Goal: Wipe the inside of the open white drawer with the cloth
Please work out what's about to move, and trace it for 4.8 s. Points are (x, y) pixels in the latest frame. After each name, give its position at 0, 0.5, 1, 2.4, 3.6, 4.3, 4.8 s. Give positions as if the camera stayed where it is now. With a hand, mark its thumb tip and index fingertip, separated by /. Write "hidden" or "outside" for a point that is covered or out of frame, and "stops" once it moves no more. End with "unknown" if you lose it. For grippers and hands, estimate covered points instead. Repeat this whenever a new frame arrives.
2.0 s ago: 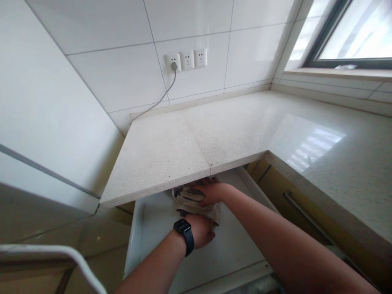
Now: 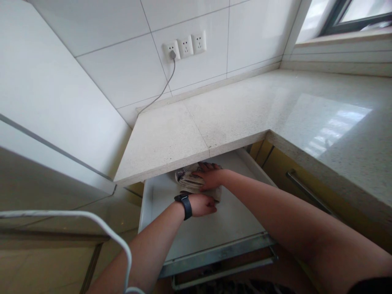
beige patterned cloth: (198, 182) (199, 182) (198, 182) (199, 182) (199, 181) (197, 180) (200, 191)
left hand: (216, 211)/(210, 213) (216, 211)/(210, 213) (216, 211)/(211, 213) (216, 210)/(211, 213) (216, 211)/(209, 214) (214, 201)/(211, 204) (208, 186)/(206, 178)
right hand: (200, 193)/(192, 173) (201, 192)/(193, 173) (200, 192)/(195, 173) (201, 191)/(193, 172) (198, 186)/(194, 170) (199, 186)/(193, 171) (208, 166)/(204, 165)

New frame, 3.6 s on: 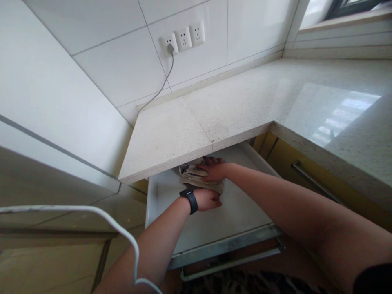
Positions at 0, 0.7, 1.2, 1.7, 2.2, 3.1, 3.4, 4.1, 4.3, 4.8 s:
beige patterned cloth: (202, 176) (201, 176) (204, 187) stops
left hand: (221, 205)/(214, 208) (219, 196)/(216, 199) (212, 181)/(210, 173) (216, 189)/(214, 174) stops
right hand: (202, 182)/(197, 166) (203, 182)/(196, 167) (211, 162)/(207, 160) (223, 159)/(224, 148) (213, 166)/(212, 156) stops

